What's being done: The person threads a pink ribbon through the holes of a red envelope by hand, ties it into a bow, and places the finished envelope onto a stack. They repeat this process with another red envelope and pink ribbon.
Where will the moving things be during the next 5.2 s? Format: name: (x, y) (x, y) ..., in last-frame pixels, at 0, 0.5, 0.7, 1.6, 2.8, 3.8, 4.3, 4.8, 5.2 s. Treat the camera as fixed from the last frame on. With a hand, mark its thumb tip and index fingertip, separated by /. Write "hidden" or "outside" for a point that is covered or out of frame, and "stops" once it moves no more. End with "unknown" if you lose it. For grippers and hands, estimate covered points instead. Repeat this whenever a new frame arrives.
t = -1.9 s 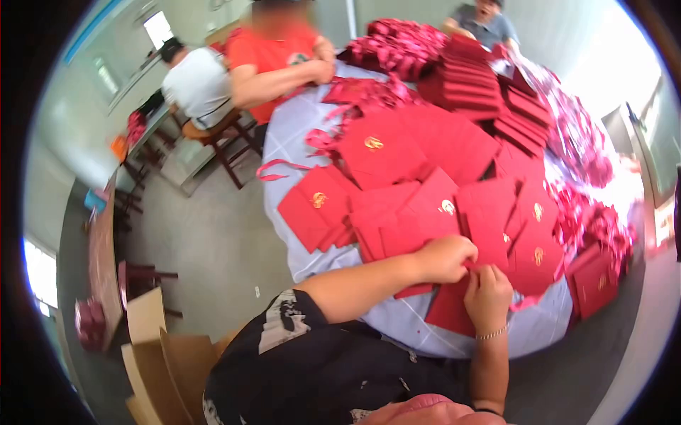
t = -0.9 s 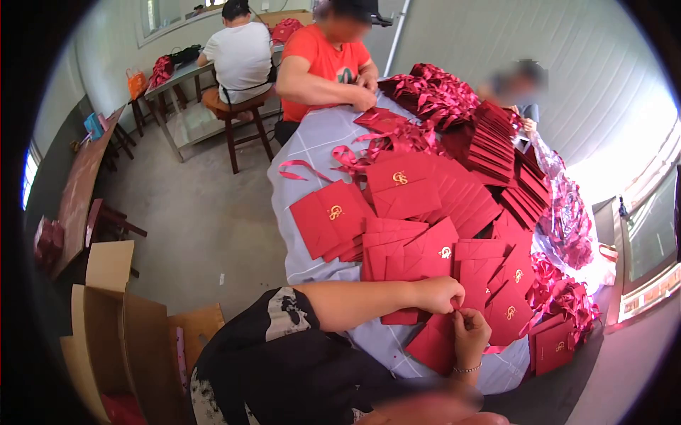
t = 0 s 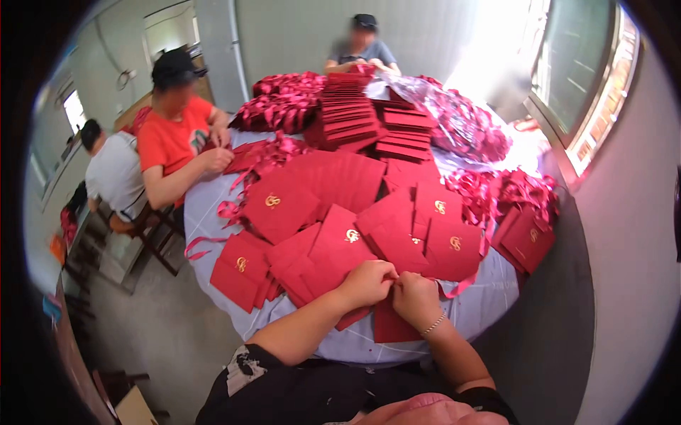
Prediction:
red paper envelope bag with gold logo: (396, 317) (397, 315) (397, 316) (404, 313) (413, 315) (412, 323) (412, 323) (408, 312) (404, 309)
pink satin ribbon: (460, 287) (460, 288) (462, 287) (459, 285) (418, 283) (450, 306) (449, 309) (457, 283) (420, 295)
left hand: (391, 283)/(394, 279) (390, 278)/(393, 275) (390, 278)/(393, 275) (392, 276)/(395, 272) (404, 285)/(400, 276) (405, 298)/(409, 297) (406, 298)/(408, 296) (393, 283)/(396, 275) (384, 279)/(389, 277)
right hand: (397, 284)/(401, 287) (397, 284)/(399, 282) (397, 283)/(399, 283) (399, 284)/(406, 282) (421, 263)/(423, 259) (406, 288)/(405, 289) (405, 292)/(410, 283) (403, 281)/(407, 275) (443, 307)/(448, 304)

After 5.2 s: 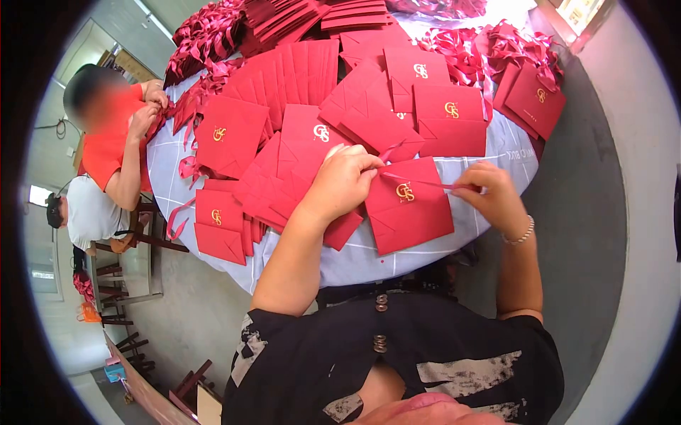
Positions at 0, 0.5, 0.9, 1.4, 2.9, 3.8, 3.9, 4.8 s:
red paper envelope bag with gold logo: (409, 205) (411, 208) (415, 212) (415, 219) (420, 220) (423, 222) (426, 222) (424, 217)
pink satin ribbon: (424, 183) (459, 191) (451, 205) (427, 212) (433, 215) (426, 191) (429, 191) (424, 151)
left hand: (374, 173)/(379, 168) (388, 174)/(378, 170) (412, 177)/(406, 162) (414, 203)/(405, 173) (414, 191)/(412, 185) (417, 199)/(419, 192) (418, 200)/(420, 193) (409, 163)/(418, 174)
right hand: (455, 193)/(461, 188) (509, 204)/(516, 192) (472, 189)/(461, 167) (433, 184)/(433, 181) (435, 168)/(434, 159) (415, 144)/(415, 146) (412, 145)/(414, 154) (430, 124)/(423, 124)

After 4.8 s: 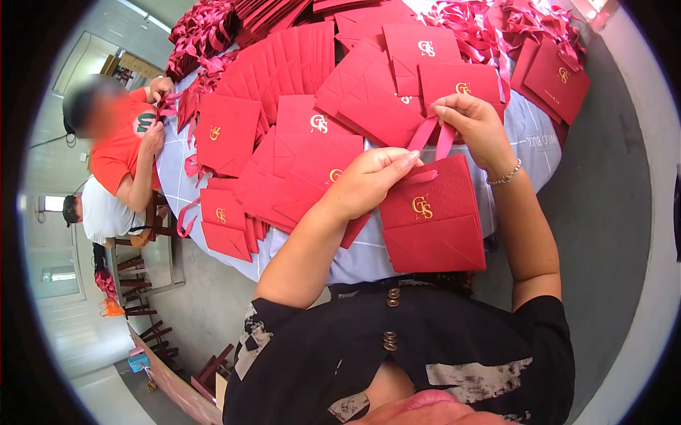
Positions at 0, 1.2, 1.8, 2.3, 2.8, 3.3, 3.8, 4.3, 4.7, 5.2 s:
red paper envelope bag with gold logo: (431, 215) (423, 231) (419, 234) (426, 228) (419, 227) (428, 236) (433, 237) (436, 250) (470, 194) (425, 208)
pink satin ribbon: (431, 140) (416, 144) (417, 146) (415, 185) (413, 151) (429, 171) (442, 174) (440, 176) (332, 142) (368, 133)
left hand: (412, 157)/(424, 167) (410, 182)/(422, 180) (413, 188)/(423, 183) (413, 181)/(422, 176) (427, 196)/(420, 192) (428, 217)/(430, 205) (429, 225)/(426, 215) (437, 229)/(429, 219) (405, 201)/(394, 191) (421, 184)/(414, 157)
right hand: (438, 109)/(431, 109) (439, 194)/(429, 186) (441, 197)/(437, 194) (432, 190)/(440, 189) (459, 155)/(470, 163) (431, 172)/(430, 179) (453, 148)/(455, 175) (432, 159)/(420, 159) (453, 157)/(425, 168) (448, 192)/(455, 146)

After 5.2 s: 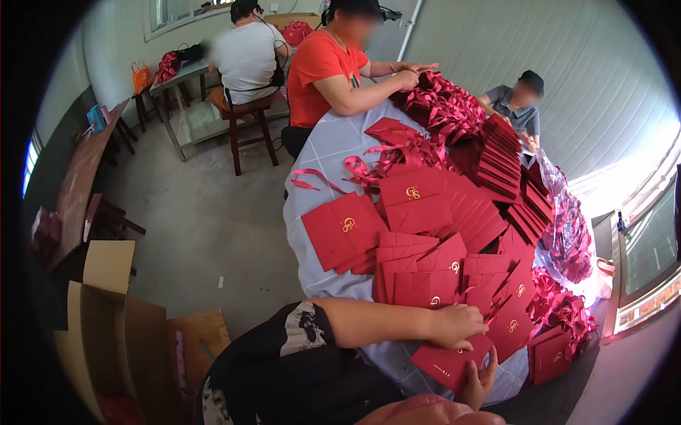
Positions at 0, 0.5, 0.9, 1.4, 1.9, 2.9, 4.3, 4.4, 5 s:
red paper envelope bag with gold logo: (452, 359) (466, 352) (460, 353) (451, 349) (455, 350) (455, 350) (449, 341) (448, 340) (449, 346)
pink satin ribbon: (493, 309) (493, 315) (499, 325) (492, 319) (496, 324) (496, 323) hidden hidden (492, 323)
pink satin ribbon: hidden hidden hidden hidden (534, 334) (474, 386) hidden hidden (474, 387)
left hand: (468, 347)/(478, 333) (471, 341)/(477, 327) (469, 333)/(472, 322) (462, 329)/(461, 319) (462, 329)/(464, 319) (461, 328)/(463, 318) (458, 333)/(462, 319) (458, 333)/(461, 319) (449, 331)/(464, 318)
right hand: (472, 362)/(492, 346) (482, 364)/(509, 355) (479, 364)/(503, 353) (503, 354)/(511, 348) (529, 345)/(529, 345) (493, 360)/(498, 358) (509, 333)/(511, 329) (506, 327)/(507, 323) (458, 340)/(459, 338)

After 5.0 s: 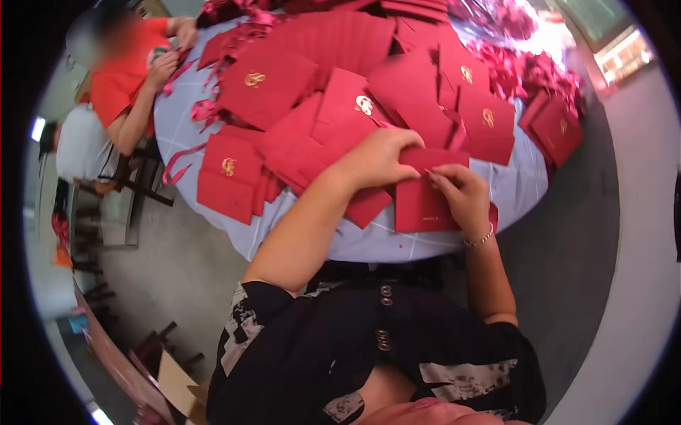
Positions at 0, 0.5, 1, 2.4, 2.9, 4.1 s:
red paper envelope bag with gold logo: (428, 191) (428, 192) (419, 201) (430, 210) (431, 200) (436, 204)
pink satin ribbon: (493, 218) (494, 210) (492, 208) (481, 205) (415, 202) (452, 187)
left hand: (414, 175)/(420, 149) (415, 174)/(420, 148) (414, 172)/(422, 150) (435, 181)/(433, 175) (414, 156)/(422, 151) (436, 177)/(430, 166)
right hand: (433, 176)/(434, 172) (427, 162)/(428, 159) (424, 167)/(426, 161) (431, 164)/(435, 159) (416, 205)/(422, 178) (472, 198)/(466, 186)

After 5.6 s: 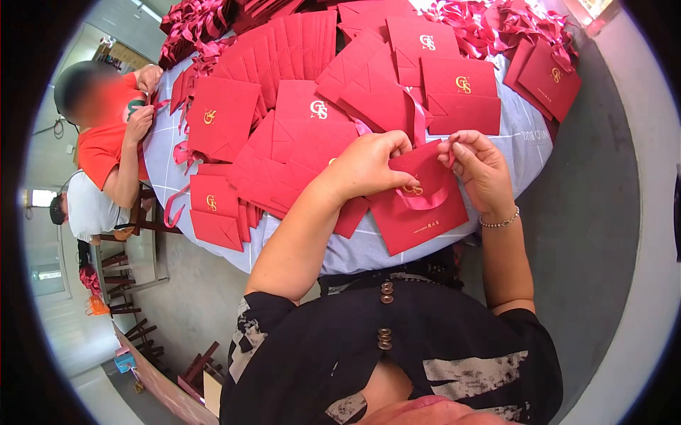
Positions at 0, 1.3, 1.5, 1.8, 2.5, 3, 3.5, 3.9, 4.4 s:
red paper envelope bag with gold logo: (417, 199) (416, 203) (417, 203) (418, 202) (406, 209) (412, 209) (421, 210) (422, 198) (408, 200)
pink satin ribbon: (417, 115) (420, 117) (419, 116) (420, 116) (412, 114) (414, 116) (417, 101) (419, 125) (416, 108)
pink satin ribbon: (424, 201) (423, 196) (423, 196) (424, 195) (425, 206) (418, 213) (428, 218) (414, 190) (398, 179)
left hand: (413, 184)/(405, 161) (417, 166)/(404, 158) (416, 166)/(405, 158) (415, 167)/(405, 158) (418, 170)/(411, 161) (416, 182)/(407, 162) (422, 188)/(413, 171) (414, 162)/(405, 163) (408, 153)/(406, 161)
right hand: (457, 143)/(452, 133) (433, 164)/(439, 161) (433, 167)/(438, 163) (435, 165)/(441, 162) (436, 163)/(439, 163) (426, 156)/(430, 148) (428, 161)/(428, 160) (423, 98)/(423, 90) (416, 199)/(405, 188)

